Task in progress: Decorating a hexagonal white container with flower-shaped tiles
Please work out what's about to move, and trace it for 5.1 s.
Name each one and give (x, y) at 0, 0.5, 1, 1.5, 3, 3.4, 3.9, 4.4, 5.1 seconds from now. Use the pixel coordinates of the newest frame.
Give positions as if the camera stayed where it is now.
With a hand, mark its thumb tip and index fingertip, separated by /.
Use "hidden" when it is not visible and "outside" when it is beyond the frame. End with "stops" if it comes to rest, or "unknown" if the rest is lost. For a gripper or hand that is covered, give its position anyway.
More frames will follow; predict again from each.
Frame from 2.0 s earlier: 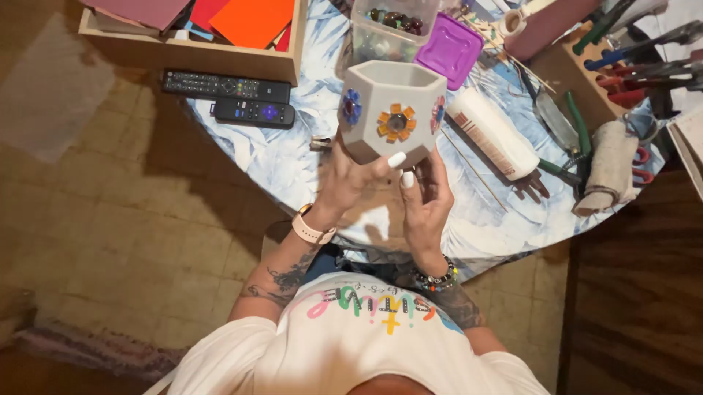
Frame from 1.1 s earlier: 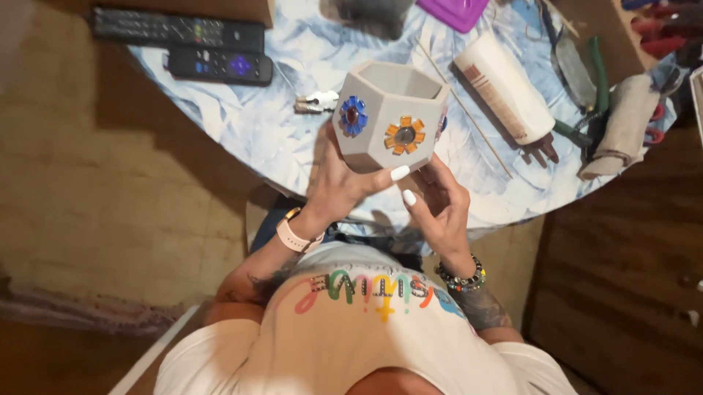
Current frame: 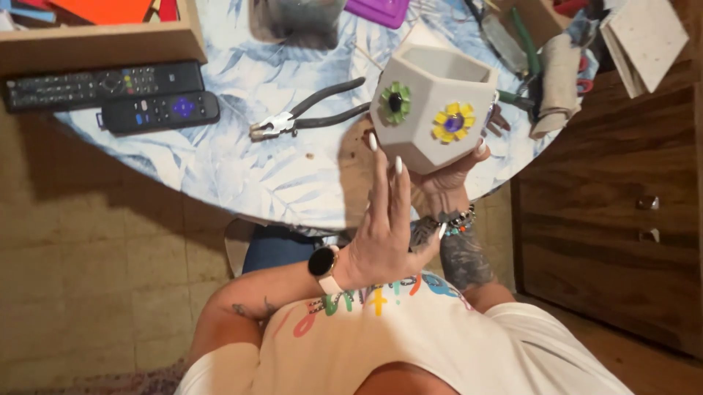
white hexagonal container with flower tiles: (433, 108) (455, 112) (419, 102) (388, 112) (369, 121) (356, 143) stops
left hand: (438, 227)/(403, 164) (440, 239)/(442, 184) (398, 195)/(357, 124) (393, 170)/(349, 110) (383, 172)/(372, 126) (363, 189)/(350, 141) (352, 189)/(343, 140) (361, 186)/(345, 140) (341, 174)/(330, 127)
right hand: (480, 140)/(448, 92) (494, 135)/(450, 84) (448, 139)/(422, 100) (396, 151)/(397, 129) (360, 193)/(411, 128) (382, 203)/(407, 151) (414, 178)/(431, 151) (405, 174)/(394, 156) (416, 95)/(375, 54)

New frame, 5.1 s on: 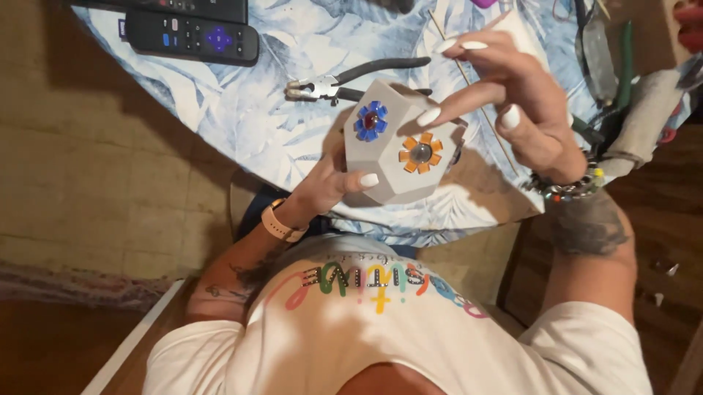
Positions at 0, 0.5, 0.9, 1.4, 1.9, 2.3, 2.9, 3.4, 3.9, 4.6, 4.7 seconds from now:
left hand: (376, 177)/(376, 114) (374, 177)/(392, 126) (377, 176)/(392, 122) (379, 177)/(386, 117) (379, 179)/(395, 128) (380, 180)/(394, 131) (382, 177)/(394, 129) (382, 178)/(388, 114) (383, 178)/(390, 117) (372, 169)/(397, 144) (368, 162)/(391, 149)
right hand: (502, 124)/(469, 55) (482, 155)/(438, 76) (484, 159)/(447, 87) (475, 165)/(446, 99) (471, 170)/(445, 104) (476, 167)/(452, 106) (482, 178)/(410, 141) (467, 186)/(411, 144) (474, 178)/(413, 143) (477, 146)/(457, 143) (468, 151)/(444, 144)

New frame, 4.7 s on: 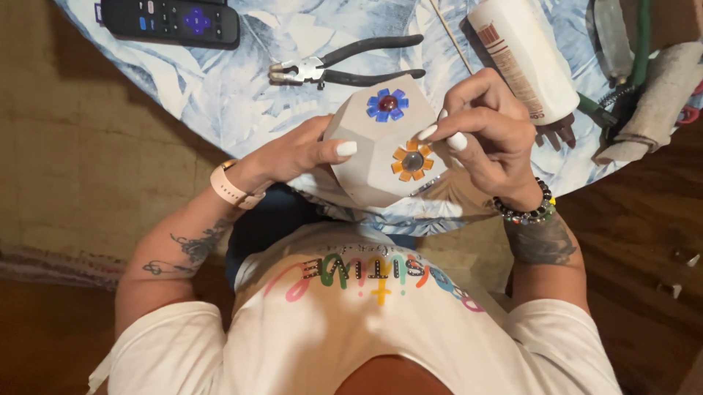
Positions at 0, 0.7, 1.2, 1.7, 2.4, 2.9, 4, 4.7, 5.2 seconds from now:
left hand: (350, 148)/(380, 135) (347, 142)/(379, 130) (346, 145)/(377, 132) (347, 143)/(377, 129) (347, 145)/(376, 128) (346, 145)/(376, 128) (349, 143)/(381, 114) stops
right hand: (454, 135)/(431, 128) (478, 172)/(409, 129) (469, 172)/(410, 130) (467, 143)/(440, 131) (438, 147)/(420, 141) (439, 146)/(420, 139) (474, 153)/(442, 142) (450, 143)/(434, 146) (466, 171)/(446, 164)

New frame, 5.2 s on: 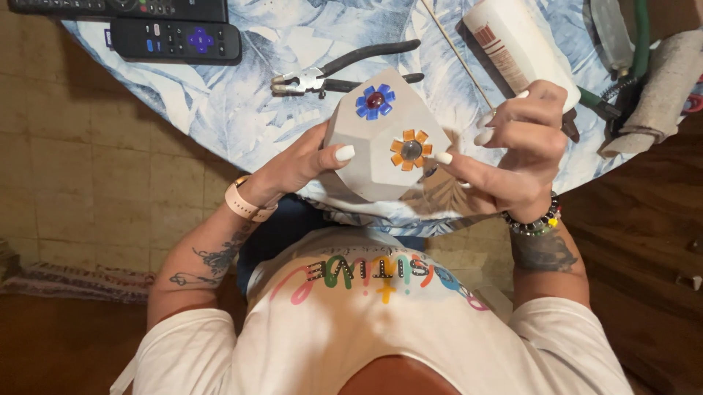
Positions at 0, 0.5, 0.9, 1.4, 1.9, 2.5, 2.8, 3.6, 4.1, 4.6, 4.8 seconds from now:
white hexagonal container with flower tiles: (386, 135) (385, 134) (387, 130) (389, 134) (390, 137) (387, 134) (373, 140) (363, 134) stops
left hand: (349, 151)/(379, 117) (350, 152)/(377, 113) (350, 149)/(377, 109) (352, 154)/(383, 118) (352, 157)/(381, 117) (353, 168)/(372, 108) (356, 199)/(333, 113) (364, 208)/(357, 141) (367, 209)/(363, 144) (361, 203)/(357, 143) (369, 205)/(364, 139)
right hand: (465, 173)/(445, 167) (454, 164)/(432, 162) (451, 152)/(454, 100) (425, 172)/(412, 151) (424, 168)/(419, 155) (441, 179)/(425, 105) (470, 222)/(498, 169) (373, 240)/(394, 217) (367, 244)/(394, 217) (373, 238)/(392, 209) (374, 232)/(398, 206)

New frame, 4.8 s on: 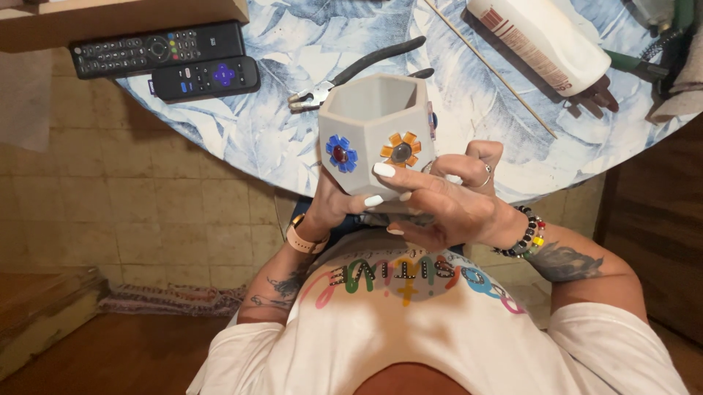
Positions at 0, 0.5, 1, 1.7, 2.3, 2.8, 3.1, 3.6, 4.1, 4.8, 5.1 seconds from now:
white hexagonal container with flower tiles: (376, 135) (377, 132) (377, 131) (379, 135) (380, 137) (379, 136) (378, 132) (385, 146) (388, 144) (373, 145) (372, 150)
long wooden skewer: (490, 68) (490, 68) (490, 68) (490, 68) (490, 68) (490, 68) (490, 68) (490, 68) (490, 68) (490, 68) (470, 69)
left hand: (386, 202)/(375, 140) (388, 203)/(376, 135) (381, 201)/(370, 135) (381, 202)/(380, 142) (382, 201)/(381, 134) (377, 204)/(381, 142) (380, 194)/(379, 134) (386, 203)/(374, 127) (382, 197)/(369, 122) stops
right hand: (385, 227)/(405, 199) (383, 213)/(403, 196) (389, 227)/(408, 211) (404, 217)/(418, 205) (403, 228)/(419, 202) (400, 216)/(426, 195) (422, 248)/(426, 234) (415, 263)/(421, 266) (431, 251)/(433, 244) (516, 123)/(533, 108) (512, 130)/(523, 107)

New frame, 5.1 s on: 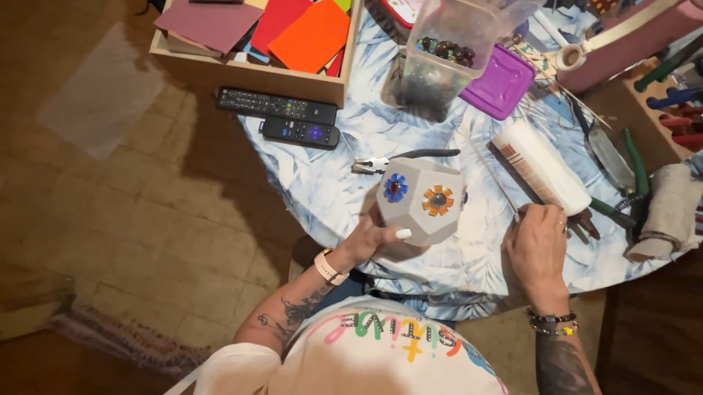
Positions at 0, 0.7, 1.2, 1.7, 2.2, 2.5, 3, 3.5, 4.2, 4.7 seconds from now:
long wooden skewer: (492, 176) (490, 161) (487, 143) (489, 136) (474, 132) (467, 134) (463, 135) (464, 134) (481, 143) (497, 187)
right hand: (518, 232)/(528, 215) (556, 114)/(551, 107) (493, 119)/(474, 123) (463, 159)/(450, 167) (452, 157)/(441, 165) (448, 159)/(436, 167) (445, 162)/(436, 171) (444, 162)/(438, 171) (444, 170)/(446, 179) (445, 200)/(441, 194)

